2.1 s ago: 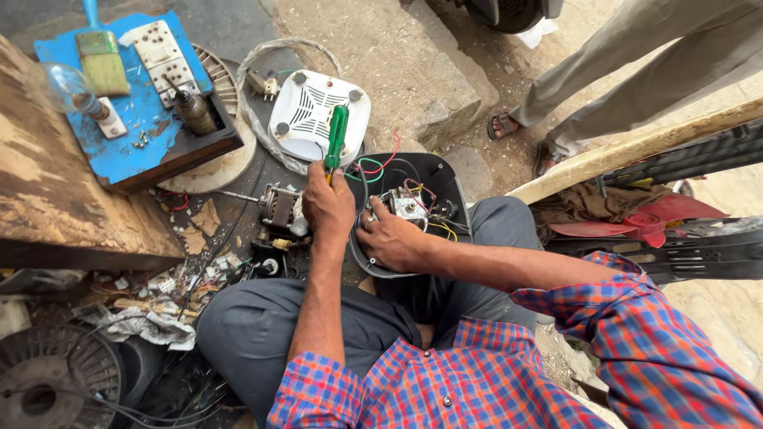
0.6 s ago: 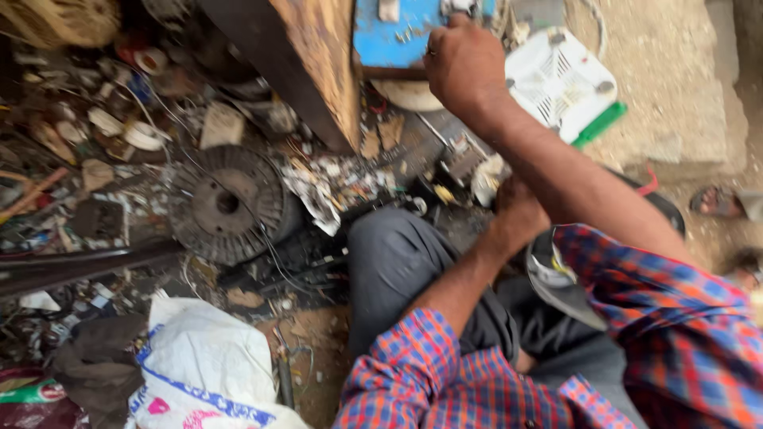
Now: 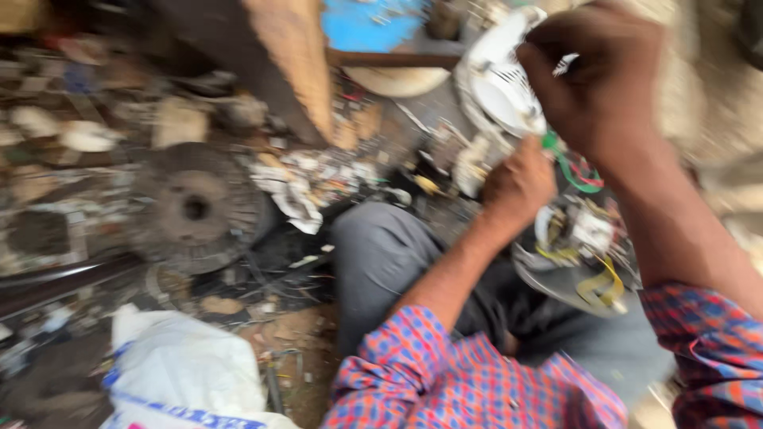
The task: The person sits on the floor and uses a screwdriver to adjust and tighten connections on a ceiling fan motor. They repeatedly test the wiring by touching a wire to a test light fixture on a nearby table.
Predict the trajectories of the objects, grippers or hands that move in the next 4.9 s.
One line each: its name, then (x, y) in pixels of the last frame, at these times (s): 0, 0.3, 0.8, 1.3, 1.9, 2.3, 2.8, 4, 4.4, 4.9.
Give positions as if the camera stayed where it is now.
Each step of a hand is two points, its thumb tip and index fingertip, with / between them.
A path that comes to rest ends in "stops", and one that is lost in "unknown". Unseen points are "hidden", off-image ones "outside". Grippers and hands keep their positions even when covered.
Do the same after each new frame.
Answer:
green-handled screwdriver: (550, 142) (564, 123) (567, 121) (585, 135) (570, 136) (569, 135) (574, 134) (574, 130) (575, 134) (571, 136)
left hand: (544, 153)/(536, 144) (547, 150)/(540, 137) (557, 149)/(545, 126) (567, 186)/(553, 141) (545, 166)/(538, 138) (549, 166)/(539, 137) (550, 166)/(541, 137) (552, 171)/(544, 141) (548, 165)/(549, 134) (544, 168)/(541, 137)
right hand: (533, 58)/(543, 61) (595, 184)/(607, 173) (587, 197)/(598, 160) (621, 178)/(628, 167) (534, 197)/(543, 191) (529, 180)/(540, 182) (563, 191)/(574, 186) (672, 114)/(676, 103) (616, 211)/(619, 211) (573, 183)/(568, 222)

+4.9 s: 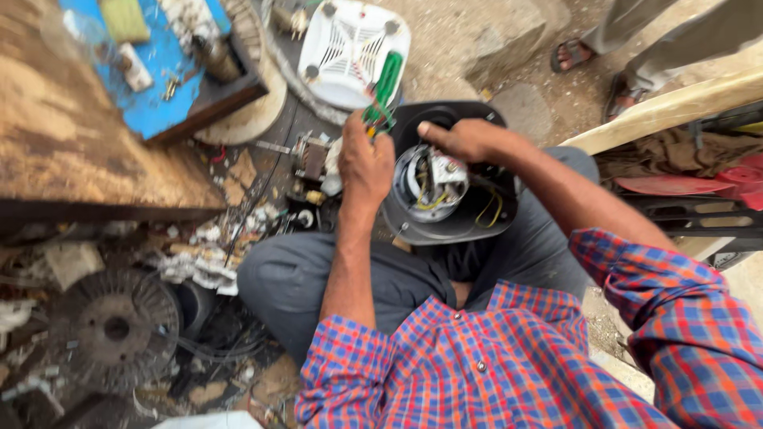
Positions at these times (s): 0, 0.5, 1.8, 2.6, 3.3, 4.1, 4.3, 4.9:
black motor housing with motor and wires: (448, 173) (451, 166) (451, 166) (450, 167) (434, 152) (439, 166) (442, 168) (445, 165)
left hand: (379, 132)/(362, 108) (383, 131)/(366, 106) (386, 133)/(369, 109) (387, 135)/(371, 113) (399, 158)/(377, 130) (384, 132)/(363, 108) stops
right hand: (426, 127)/(453, 158) (421, 118)/(451, 146) (420, 119)/(462, 151) (420, 120)/(467, 145) (155, 83)/(145, 80) (464, 205)/(470, 190) (464, 263)/(470, 215) (441, 268)/(472, 215)

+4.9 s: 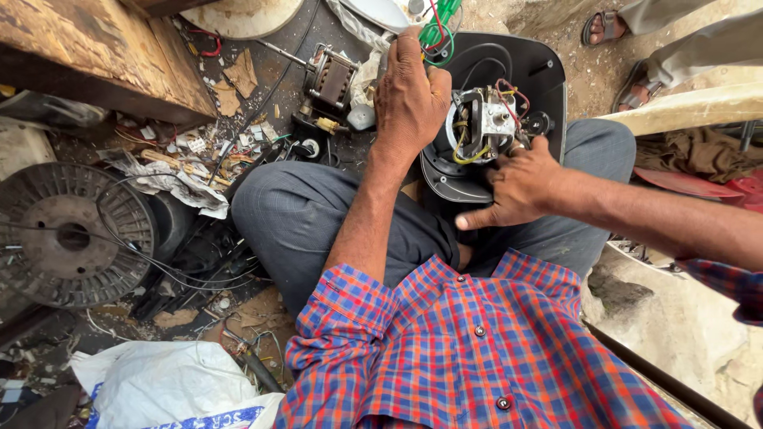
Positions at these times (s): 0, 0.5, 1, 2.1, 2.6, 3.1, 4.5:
green-handled screwdriver: (436, 24) (441, 21) (446, 12) (443, 23) (446, 14) (442, 11) (440, 12)
black motor housing with motor and wires: (492, 119) (492, 122) (493, 122) (494, 122) (492, 122) (488, 120) (476, 125)
right hand: (461, 231)/(499, 180) (457, 216)/(491, 175) (455, 217)/(488, 174) (452, 214)/(486, 172) (458, 216)/(497, 177) (514, 199)/(505, 176) (455, 176)/(464, 158)

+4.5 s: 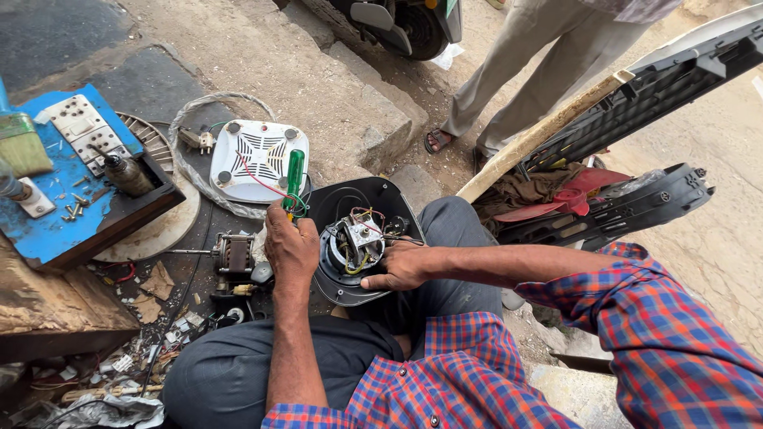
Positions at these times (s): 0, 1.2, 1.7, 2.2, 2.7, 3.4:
green-handled screwdriver: (293, 188) (292, 180) (290, 188) (255, 194) (412, 256) hidden
black motor housing with motor and wires: (362, 241) (364, 236) (359, 241) (359, 234) (392, 212) (392, 212)
left hand: (299, 219)/(283, 202) (300, 217)/(281, 199) (300, 223)/(280, 209) (269, 209)/(250, 199) (404, 258)/(410, 244) (389, 255)/(392, 248)
right hand: (364, 285)/(371, 266) (370, 279)/(385, 268) (397, 275)/(390, 265) (417, 244)/(415, 217) (445, 224)/(451, 194) (415, 241)/(397, 207)

